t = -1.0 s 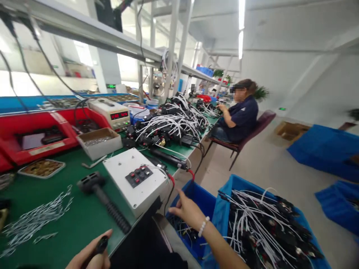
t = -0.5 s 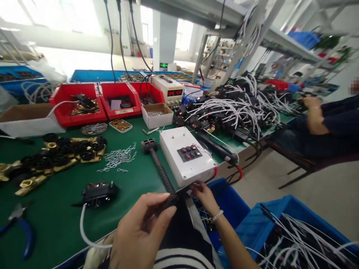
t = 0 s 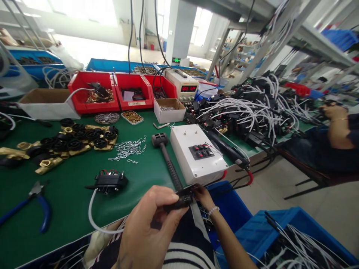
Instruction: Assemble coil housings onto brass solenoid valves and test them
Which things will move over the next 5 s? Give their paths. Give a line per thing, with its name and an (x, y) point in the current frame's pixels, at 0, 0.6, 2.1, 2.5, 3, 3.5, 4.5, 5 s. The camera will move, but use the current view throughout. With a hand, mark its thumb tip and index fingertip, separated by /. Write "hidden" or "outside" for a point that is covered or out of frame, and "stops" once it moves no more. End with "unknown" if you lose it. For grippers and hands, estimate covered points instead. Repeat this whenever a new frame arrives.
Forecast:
black coil housing with white cable: (109, 182) (109, 182) (123, 201) (125, 209) (141, 206) (142, 208) (128, 187) (129, 188)
brass valve with black collar: (48, 164) (48, 164) (48, 164) (48, 164) (48, 164) (48, 164) (78, 162) (147, 192)
test lead with black connector: hidden (221, 201) (172, 214) hidden hidden hidden hidden hidden
left hand: (180, 203)/(177, 203) (180, 210)/(184, 206) (129, 212)/(115, 180) (143, 221)/(106, 180) (148, 233)/(118, 184) (134, 215)/(142, 196) (83, 166)/(77, 156) (142, 212)/(140, 176)
right hand: (190, 184)/(190, 186) (235, 201)/(224, 196) (183, 128)/(183, 133) (187, 122)/(188, 126) (158, 240)/(155, 172) (156, 243)/(151, 178) (142, 190)/(141, 179) (153, 198)/(136, 193)

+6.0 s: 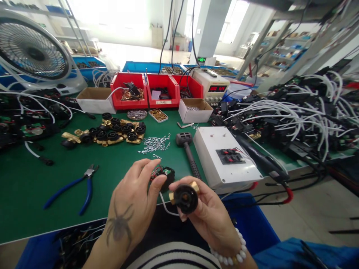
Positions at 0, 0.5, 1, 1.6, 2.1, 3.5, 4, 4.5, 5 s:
black coil housing with white cable: (162, 176) (159, 166) (165, 166) (176, 166) (179, 179) (145, 173) (148, 173) (152, 174) (154, 175)
brass valve with black collar: (185, 197) (181, 196) (165, 208) (171, 194) (174, 213) (145, 188) (145, 195) (142, 200) (149, 196)
metal retaining clip: hidden hidden hidden hidden hidden (156, 140) (164, 161) (156, 180) (156, 180)
left hand: (159, 174)/(162, 167) (161, 172)/(158, 158) unknown
right hand: (192, 201)/(182, 184) (191, 197)/(180, 183) (182, 202)/(171, 192) (187, 191)/(180, 181) (208, 167)/(184, 164) (158, 140)/(157, 142) (169, 155)/(171, 159) (168, 172)/(161, 178) (161, 173)/(156, 179)

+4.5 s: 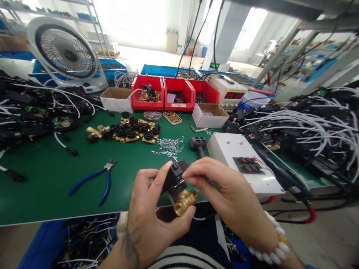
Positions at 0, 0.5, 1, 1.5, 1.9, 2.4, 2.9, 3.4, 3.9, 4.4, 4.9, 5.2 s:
black coil housing with white cable: (176, 176) (174, 177) (173, 174) (173, 173) (173, 173) (170, 176) (175, 175) (176, 175) (171, 177) (176, 185) (177, 175) (176, 176)
brass valve with black collar: (185, 200) (182, 196) (179, 190) (178, 189) (177, 189) (177, 193) (179, 194) (181, 193) (179, 196) (183, 195) stops
dark rubber mallet: (200, 147) (200, 147) (198, 148) (289, 136) (281, 135) (196, 174) (235, 154) (246, 149) (199, 180) (175, 173) (220, 153) (205, 180)
metal retaining clip: (180, 182) (177, 182) (174, 180) (174, 179) (173, 179) (174, 180) (175, 181) (176, 181) stops
left hand: (183, 198)/(169, 163) (182, 196)/(172, 164) (179, 188)/(169, 164) (177, 190)/(168, 163) (176, 190)/(169, 162) (177, 193)/(170, 165) (179, 195)/(172, 165) (180, 194)/(174, 165) (182, 193)/(174, 166) (182, 194)/(173, 177) (182, 193)/(174, 171) (183, 194)/(176, 165)
right hand: (191, 175)/(186, 181) (182, 176)/(178, 181) (205, 169)/(204, 155) (259, 172)/(243, 196) (256, 171)/(247, 197) (223, 187)/(240, 210) (239, 182)/(250, 208) (243, 181)/(252, 210) (213, 198)/(223, 212) (187, 202)/(177, 177) (226, 179)/(213, 189) (230, 196)/(249, 220)

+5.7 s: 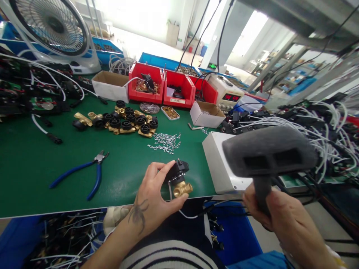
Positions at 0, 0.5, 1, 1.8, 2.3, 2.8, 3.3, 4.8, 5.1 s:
black coil housing with white cable: (177, 171) (174, 172) (177, 172) (177, 171) (172, 173) (185, 171) (210, 177) (197, 178) (202, 183)
brass valve with black collar: (182, 189) (179, 192) (183, 190) (183, 189) (179, 192) (192, 193) (216, 208) (209, 214) (212, 219)
dark rubber mallet: (266, 164) (199, 180) (228, 170) (242, 165) (194, 181) (201, 151) (213, 148) stops
metal retaining clip: (177, 178) (177, 178) (177, 178) (178, 177) (181, 179) (185, 181) (214, 192) (198, 198) (202, 203)
left hand: (181, 190)/(174, 162) (181, 191)/(176, 162) (181, 190)/(175, 162) (181, 189)/(175, 162) (181, 189)/(176, 162) (190, 194)/(181, 169) (205, 196)/(209, 191) (193, 171)/(190, 173) (197, 174)/(191, 175)
right hand: (249, 186)/(248, 214) (227, 191)/(238, 215) (235, 189)/(243, 214) (233, 187)/(239, 213) (212, 195)/(222, 214) (202, 176)/(200, 162) (221, 191)/(214, 160) (219, 139)/(220, 139) (219, 136)/(219, 139)

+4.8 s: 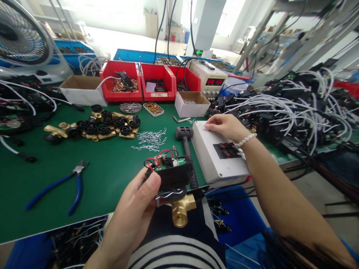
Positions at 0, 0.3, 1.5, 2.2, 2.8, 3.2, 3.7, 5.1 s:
black coil housing with white cable: (170, 173) (174, 178) (172, 165) (171, 157) (174, 161) (174, 161) (175, 166) (153, 185)
brass valve with black collar: (182, 209) (184, 214) (189, 192) (184, 188) (187, 193) (187, 193) (175, 199) (156, 222)
metal retaining clip: (171, 194) (174, 200) (176, 176) (174, 176) (175, 178) (175, 177) hidden hidden
left hand: (158, 168)/(167, 168) (161, 171)/(167, 171) (149, 164)/(174, 156) (150, 163)/(157, 149) (160, 166)/(164, 154) (160, 164)/(163, 154) (155, 164)/(176, 162) (159, 175)/(178, 173)
right hand: (203, 127)/(205, 127) (202, 124)/(205, 127) (204, 123)/(205, 127) (202, 119)/(209, 129) (202, 118)/(209, 129) (202, 117)/(210, 129) (203, 117)/(210, 128) (205, 120)/(207, 128)

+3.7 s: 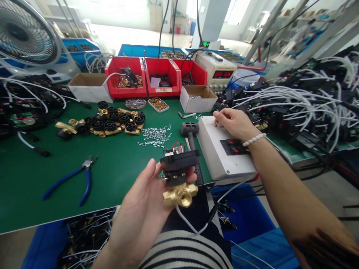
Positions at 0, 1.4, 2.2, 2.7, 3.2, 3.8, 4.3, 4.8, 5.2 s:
black coil housing with white cable: (179, 162) (158, 180) (152, 183) (149, 177) (150, 178) (151, 180) (153, 180) stops
brass valve with black collar: (180, 195) (161, 217) (157, 220) (156, 214) (156, 216) (155, 218) (156, 217) stops
left hand: (160, 160)/(181, 158) (164, 170)/(184, 168) (155, 173)/(180, 166) (158, 173)/(177, 165) (161, 174)/(180, 167) (165, 175)/(180, 169) (162, 172)/(184, 169) (164, 171)/(177, 179) (164, 172)/(185, 168)
right hand: (209, 112)/(216, 124) (212, 115)/(214, 123) (210, 117)/(214, 123) (210, 119)/(213, 123) (208, 119)/(213, 123) (205, 123)/(210, 124) (208, 118)/(212, 123) stops

